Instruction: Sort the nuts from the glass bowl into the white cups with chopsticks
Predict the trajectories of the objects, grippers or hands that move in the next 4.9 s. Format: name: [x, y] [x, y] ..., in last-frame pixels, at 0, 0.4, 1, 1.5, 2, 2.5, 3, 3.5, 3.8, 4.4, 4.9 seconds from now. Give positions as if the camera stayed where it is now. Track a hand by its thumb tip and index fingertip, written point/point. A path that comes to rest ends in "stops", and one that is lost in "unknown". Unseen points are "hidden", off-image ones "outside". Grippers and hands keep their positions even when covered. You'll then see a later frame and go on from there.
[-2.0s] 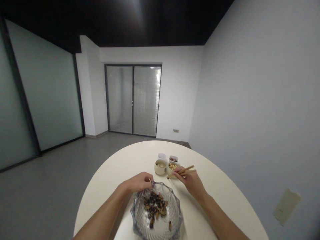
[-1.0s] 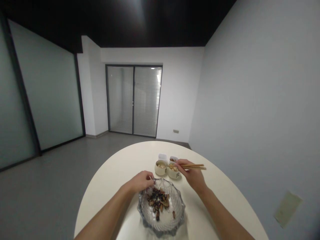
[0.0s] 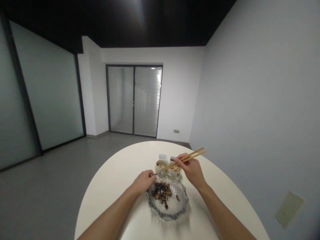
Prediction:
pair of wooden chopsticks: [187, 158] [184, 175] [185, 177] [186, 177] [195, 170] [187, 157] [182, 157] [186, 169] [182, 174] [183, 178] [197, 168]
right hand: [175, 159]/[176, 161] [175, 177]/[175, 179] [173, 179]/[173, 180] [175, 179]/[174, 177] [182, 168]/[182, 167] [177, 155]/[176, 155] [174, 155]/[174, 155] [176, 171]/[175, 171] [173, 176]/[173, 177] [174, 180]/[171, 180] [185, 163]/[183, 163]

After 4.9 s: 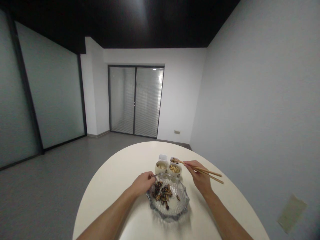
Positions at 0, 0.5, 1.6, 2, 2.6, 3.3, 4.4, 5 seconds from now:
pair of wooden chopsticks: [198, 169] [197, 166] [188, 176] [189, 175] [194, 171] [185, 175] [183, 177] [195, 171]
right hand: [186, 164]/[184, 164] [187, 162]/[186, 162] [178, 178]/[179, 179] [180, 176]/[181, 177] [184, 171]/[185, 172] [176, 176]/[177, 177] [174, 179]/[174, 178] [184, 170]/[184, 170]

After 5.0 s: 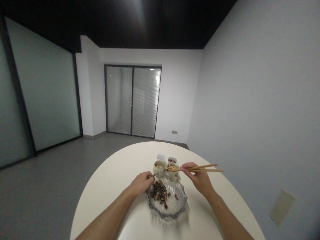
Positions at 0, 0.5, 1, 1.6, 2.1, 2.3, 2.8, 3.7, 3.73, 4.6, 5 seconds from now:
pair of wooden chopsticks: [193, 169] [198, 160] [194, 158] [188, 174] [186, 176] [185, 178] [187, 175] [189, 173] [190, 173] [188, 155] [194, 156]
oblong brown nut: [176, 197] [176, 197] [176, 197] [176, 197] [176, 197] [176, 197] [176, 197] [174, 192] [174, 189] [173, 160] hidden
right hand: [182, 168]/[182, 168] [186, 157]/[187, 157] [185, 156]/[185, 157] [181, 176]/[181, 178] [179, 178]/[179, 181] [177, 180]/[178, 183] [179, 178]/[181, 176] [180, 177]/[185, 174] [181, 176]/[185, 173] [179, 155]/[183, 156] [181, 155]/[186, 156]

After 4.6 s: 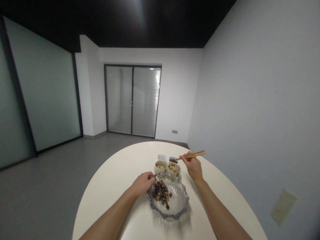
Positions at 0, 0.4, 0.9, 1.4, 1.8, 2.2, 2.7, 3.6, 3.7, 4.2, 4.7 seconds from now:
pair of wooden chopsticks: [190, 156] [196, 157] [193, 178] [191, 178] [191, 178] [200, 169] [196, 161] [184, 175] [182, 177] [182, 177] [187, 175]
small dark brown nut: [170, 195] [170, 195] [170, 195] [171, 195] [172, 192] [176, 175] [177, 161] hidden hidden hidden hidden
right hand: [181, 156]/[184, 157] [182, 156]/[188, 157] [183, 179]/[187, 181] [182, 180]/[187, 182] [182, 180]/[183, 181] [187, 169]/[187, 169] [187, 159]/[187, 159] [174, 177]/[174, 178] [172, 178]/[172, 179] [172, 179]/[172, 179] [176, 175]/[176, 176]

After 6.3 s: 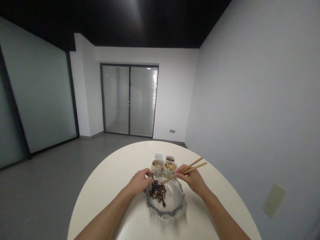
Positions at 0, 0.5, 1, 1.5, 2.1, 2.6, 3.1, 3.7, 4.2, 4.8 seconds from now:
pair of wooden chopsticks: [184, 171] [182, 173] [183, 173] [192, 165] [190, 168] [179, 174] [178, 176] [182, 169] [183, 155] [175, 150]
right hand: [174, 173]/[175, 174] [171, 175]/[172, 177] [172, 174]/[172, 173] [182, 160]/[181, 160] [176, 166]/[177, 167] [169, 176]/[170, 177] [168, 177]/[170, 178] [171, 171]/[173, 172] [172, 155]/[174, 155] [167, 150]/[168, 151]

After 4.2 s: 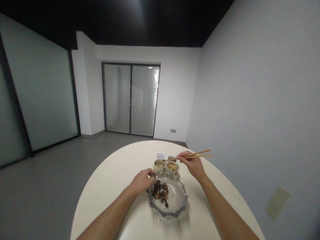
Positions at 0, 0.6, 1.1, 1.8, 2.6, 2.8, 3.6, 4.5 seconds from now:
pair of wooden chopsticks: [188, 157] [179, 151] [185, 165] [188, 177] [188, 177] [188, 177] [196, 158] [189, 173]
right hand: [177, 156]/[178, 157] [171, 151]/[172, 152] [175, 166]/[176, 166] [179, 179]/[180, 180] [178, 180]/[179, 180] [178, 180]/[179, 180] [184, 156]/[184, 157] [180, 173]/[182, 174]

